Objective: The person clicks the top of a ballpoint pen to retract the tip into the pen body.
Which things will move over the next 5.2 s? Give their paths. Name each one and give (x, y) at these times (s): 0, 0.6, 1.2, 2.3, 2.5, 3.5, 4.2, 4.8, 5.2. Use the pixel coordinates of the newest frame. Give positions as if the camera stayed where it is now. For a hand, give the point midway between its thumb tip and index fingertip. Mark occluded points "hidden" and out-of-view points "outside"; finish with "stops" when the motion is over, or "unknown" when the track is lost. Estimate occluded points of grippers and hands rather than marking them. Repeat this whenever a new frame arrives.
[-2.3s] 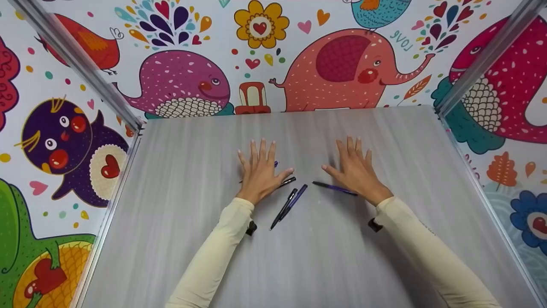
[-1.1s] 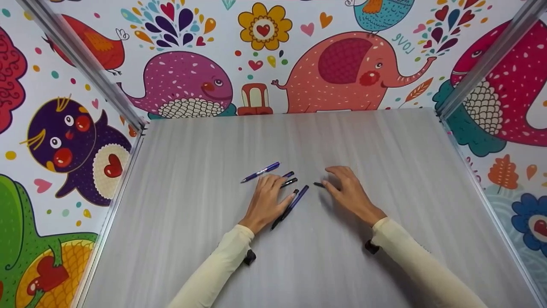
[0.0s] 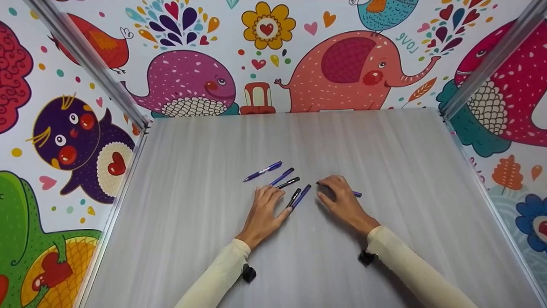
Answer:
blue pen with black grip: (297, 201) (297, 201) (297, 201) (299, 197) (301, 194) (312, 181) (318, 171) (316, 169) (314, 169)
black ballpoint pen: (292, 199) (292, 199) (292, 199) (284, 196) (280, 210) stops
left hand: (287, 205) (290, 215) (289, 219) (289, 211) (290, 208) (300, 195) (309, 193) stops
right hand: (318, 192) (313, 193) (309, 194) (313, 190) (316, 188) (327, 177) (323, 167) (317, 165) (315, 165)

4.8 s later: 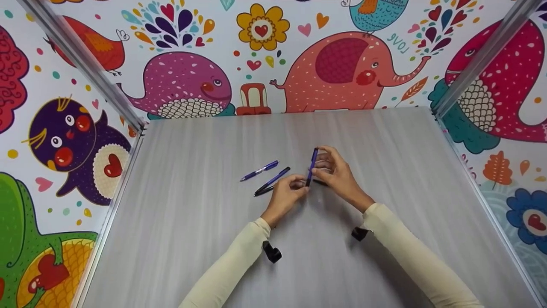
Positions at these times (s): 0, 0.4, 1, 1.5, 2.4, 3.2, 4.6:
blue pen with black grip: (312, 167) (309, 167) (310, 167) (311, 165) (313, 174) (318, 172) (324, 178)
right hand: (313, 163) (311, 163) (311, 163) (313, 162) (331, 171) (337, 174) (346, 181)

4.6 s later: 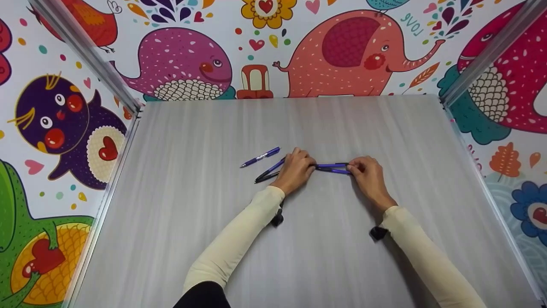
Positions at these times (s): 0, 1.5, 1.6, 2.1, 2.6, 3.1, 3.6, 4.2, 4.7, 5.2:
blue pen with black grip: (327, 166) (322, 176) stops
blue pen with black grip: (337, 171) (341, 177) (341, 178) (340, 182) (335, 180) (329, 184) (327, 185) (326, 184) (318, 194) (316, 195)
left hand: (316, 169) (325, 175) (325, 175) (323, 176) (319, 178) (314, 184) (313, 188) (315, 192) (317, 196) (319, 194)
right hand: (349, 170) (356, 183) (355, 183) (354, 182) (354, 176) (350, 174) (344, 167) (330, 163) (322, 166) (318, 166)

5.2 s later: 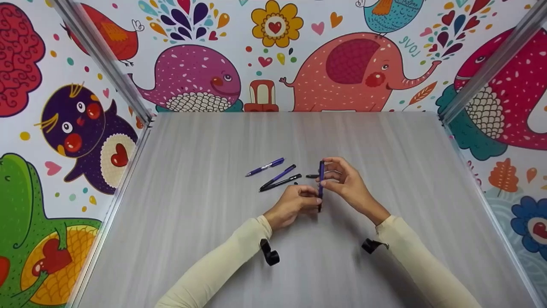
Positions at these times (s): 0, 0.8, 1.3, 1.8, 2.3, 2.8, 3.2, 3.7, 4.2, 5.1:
blue pen with black grip: (321, 185) (314, 184) (311, 184) (316, 185) (319, 184) (323, 187) (327, 187) (326, 193) stops
left hand: (322, 203) (320, 201) (318, 199) (316, 197) (313, 196) (313, 196) (314, 198) (316, 203) (321, 205) (322, 207)
right hand: (321, 176) (319, 175) (325, 171) (336, 169) (340, 173) (344, 181) (346, 188) (349, 197) (353, 199) (356, 204)

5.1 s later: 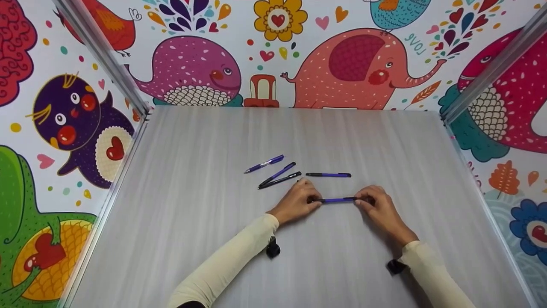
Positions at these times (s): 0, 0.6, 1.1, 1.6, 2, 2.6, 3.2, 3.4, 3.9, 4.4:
left hand: (321, 206) (321, 206) (315, 201) (307, 201) (299, 203) (292, 208) stops
right hand: (356, 204) (355, 205) (353, 200) (345, 196) (335, 194) (315, 192) (303, 191) (301, 189) (299, 189) (306, 188)

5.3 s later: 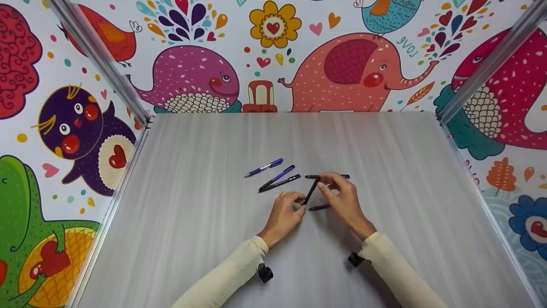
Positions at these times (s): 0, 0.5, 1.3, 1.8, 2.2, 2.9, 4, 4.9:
right hand: (319, 185) (318, 182) (314, 183) (314, 186) (315, 186) (315, 181) (328, 184) (336, 196)

